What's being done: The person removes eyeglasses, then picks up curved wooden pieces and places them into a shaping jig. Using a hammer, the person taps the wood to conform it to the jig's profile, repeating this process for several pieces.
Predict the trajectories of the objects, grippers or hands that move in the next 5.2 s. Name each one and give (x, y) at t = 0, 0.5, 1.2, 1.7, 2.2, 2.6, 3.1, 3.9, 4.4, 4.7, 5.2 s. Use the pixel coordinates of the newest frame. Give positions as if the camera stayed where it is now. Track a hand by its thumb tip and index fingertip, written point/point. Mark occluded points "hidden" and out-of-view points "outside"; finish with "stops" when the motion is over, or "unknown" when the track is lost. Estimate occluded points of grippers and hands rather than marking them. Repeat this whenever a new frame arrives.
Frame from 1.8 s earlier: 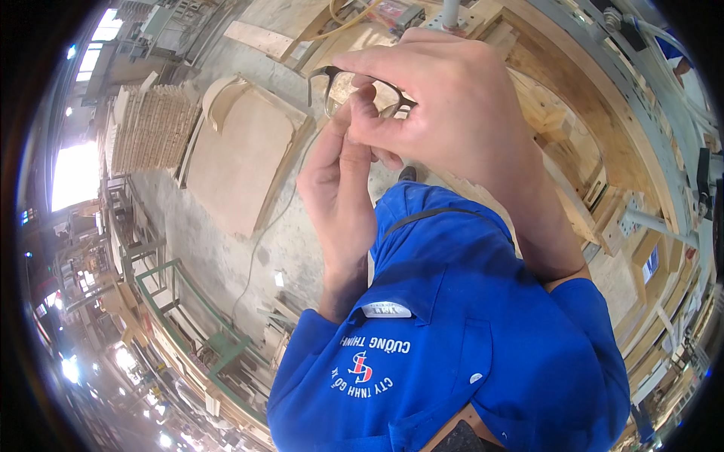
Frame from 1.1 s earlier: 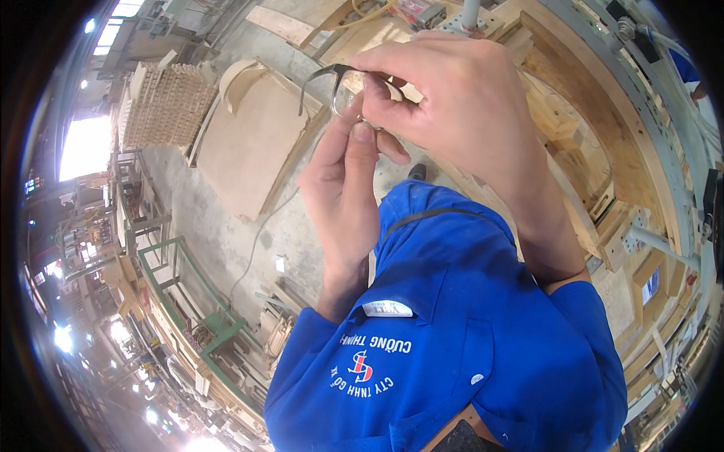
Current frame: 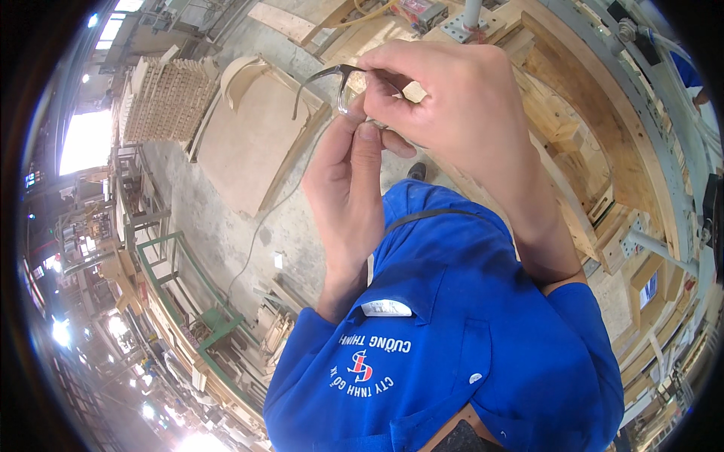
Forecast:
black-framed eyeglasses: (353, 88) (378, 116) (368, 84) (367, 82) (364, 86) (363, 89) (361, 87) (359, 83) (362, 86) (373, 90) (367, 92)
left hand: (365, 124)/(370, 93) (349, 128)/(373, 95) (363, 120)/(382, 92) (374, 117)/(386, 95) stops
right hand: (382, 93)/(374, 67) (387, 80)/(364, 62) (372, 87)/(350, 54) (380, 82)/(356, 51) (386, 89)/(350, 42) (380, 91)/(357, 49) (376, 90)/(340, 34) (373, 86)/(342, 23) (377, 84)/(350, 20) (375, 90)/(346, 24) (385, 76)/(357, 14)

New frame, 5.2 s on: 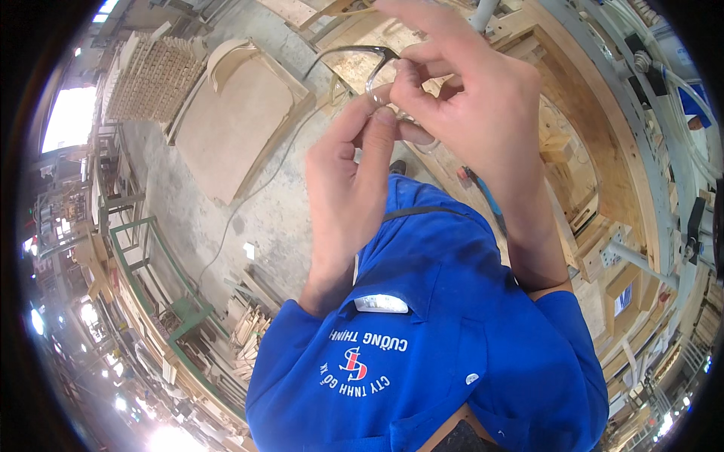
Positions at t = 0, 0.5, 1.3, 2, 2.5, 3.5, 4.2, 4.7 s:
black-framed eyeglasses: (387, 79) (405, 119) (380, 131) (378, 148) (383, 134) (373, 133) (370, 134) (382, 104)
left hand: (385, 110)/(399, 90) (362, 89)/(397, 92) (367, 86)/(374, 90) (366, 94)/(376, 95) (363, 91)/(376, 98) (357, 90)/(371, 93) (354, 85)/(367, 83) (309, 65)/(357, 55)
right hand: (412, 65)/outside (427, 51)/outside (392, 97)/(374, 74) (388, 92)/(370, 75) (390, 98)/(371, 76) (378, 97)/(367, 76) (372, 85)/(355, 70) (408, 63)/(393, 41)

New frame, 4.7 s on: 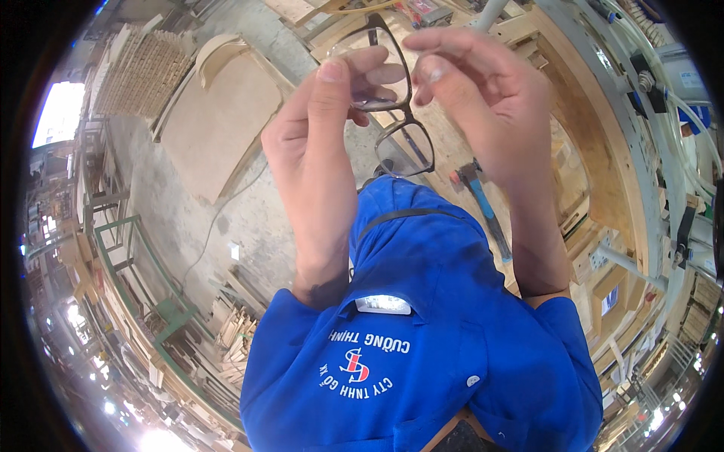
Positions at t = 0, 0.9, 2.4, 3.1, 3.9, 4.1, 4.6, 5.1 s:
black-framed eyeglasses: (398, 111) (423, 112) (431, 123) (426, 150) (420, 149) (419, 148) (418, 147) (421, 152)
left hand: (326, 64)/(372, 57) (363, 79)/(348, 40) (299, 91)/(334, 57) (380, 104)/(356, 75) (374, 107)/(364, 77) (379, 112)/(372, 78) (376, 111)/(368, 80) (369, 114)/(364, 85)
right hand: (427, 70)/(413, 45) (432, 80)/(413, 83) (451, 96)/(431, 82) (433, 120)/(392, 81) (426, 123)/(388, 67) (428, 123)/(390, 69) (427, 119)/(393, 70) (430, 121)/(395, 73)

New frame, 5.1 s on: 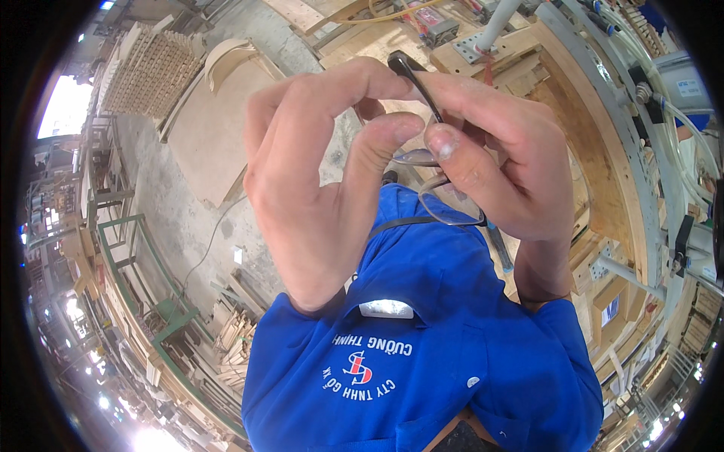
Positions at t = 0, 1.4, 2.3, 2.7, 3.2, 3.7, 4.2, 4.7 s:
black-framed eyeglasses: (428, 163) (402, 71) (436, 62) (436, 80) (433, 75) (463, 78) (469, 127) (284, 169)
left hand: (380, 125)/(377, 98) (394, 91)/(362, 61) (417, 87)/(389, 51) (425, 89)/(390, 54) (421, 96)/(386, 59) (446, 97)/(428, 60) (455, 97)/(419, 58) (228, 197)/(238, 167)
right hand: (437, 134)/(406, 88) (432, 87)/(438, 97) (439, 76)/(448, 79) (461, 85)/(445, 71) (452, 89)/(439, 82) (476, 100)/(462, 86) (508, 156)/(481, 155) (328, 118)/(314, 131)

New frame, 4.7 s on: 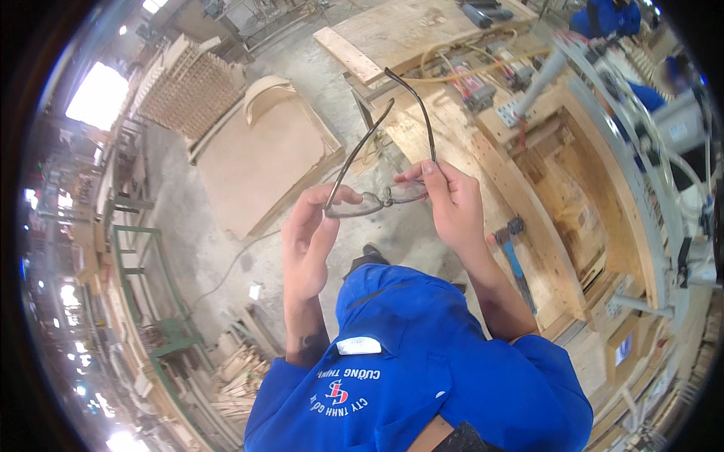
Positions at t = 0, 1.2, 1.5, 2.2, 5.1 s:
black-framed eyeglasses: (385, 199) (178, 97) (165, 75) (119, 79) hidden
left hand: (336, 213)/(344, 189) (152, 108)/(148, 110) (139, 100)/(136, 104) (102, 106)/(101, 105) (146, 54)/(151, 48)
right hand: (426, 163)/(405, 172) (199, 90)/(192, 87) (184, 54)/(180, 58) (136, 61)/(135, 56) (211, 4)/(209, 3)

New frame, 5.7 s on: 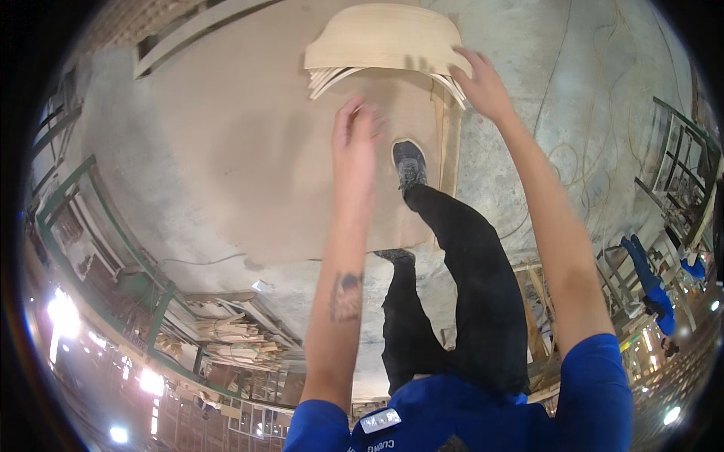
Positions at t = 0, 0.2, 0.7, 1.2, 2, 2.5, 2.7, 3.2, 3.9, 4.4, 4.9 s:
single curved plywood piece: (387, 40) (382, 41) (369, 117) (374, 150) (415, 213) stops
stack of curved plywood pieces: (385, 75) (385, 75) (385, 75) (378, 56) (395, 74) (396, 102) (395, 123) (486, 392) (547, 396) (569, 371) (567, 365)
left hand: (356, 114)/(357, 101) (356, 120)/(353, 119) (317, 142)/(316, 137) (371, 36)/(356, 20) (375, 38)/(379, 38) (397, 113)/(373, 79) (391, 181)/(346, 139) outside (556, 438)/(570, 417) (589, 399)/(587, 380) (587, 398)/(589, 379)
right hand: (444, 68)/(447, 48) (400, 35)/outside (382, 120)/(372, 111) (374, 136)/(375, 137) (413, 73)/(393, 60) (413, 114)/(393, 101) (421, 154)/(400, 139) (483, 377)/(478, 366) (532, 421)/(545, 415) (559, 406)/(557, 383) (550, 389)/(551, 380)

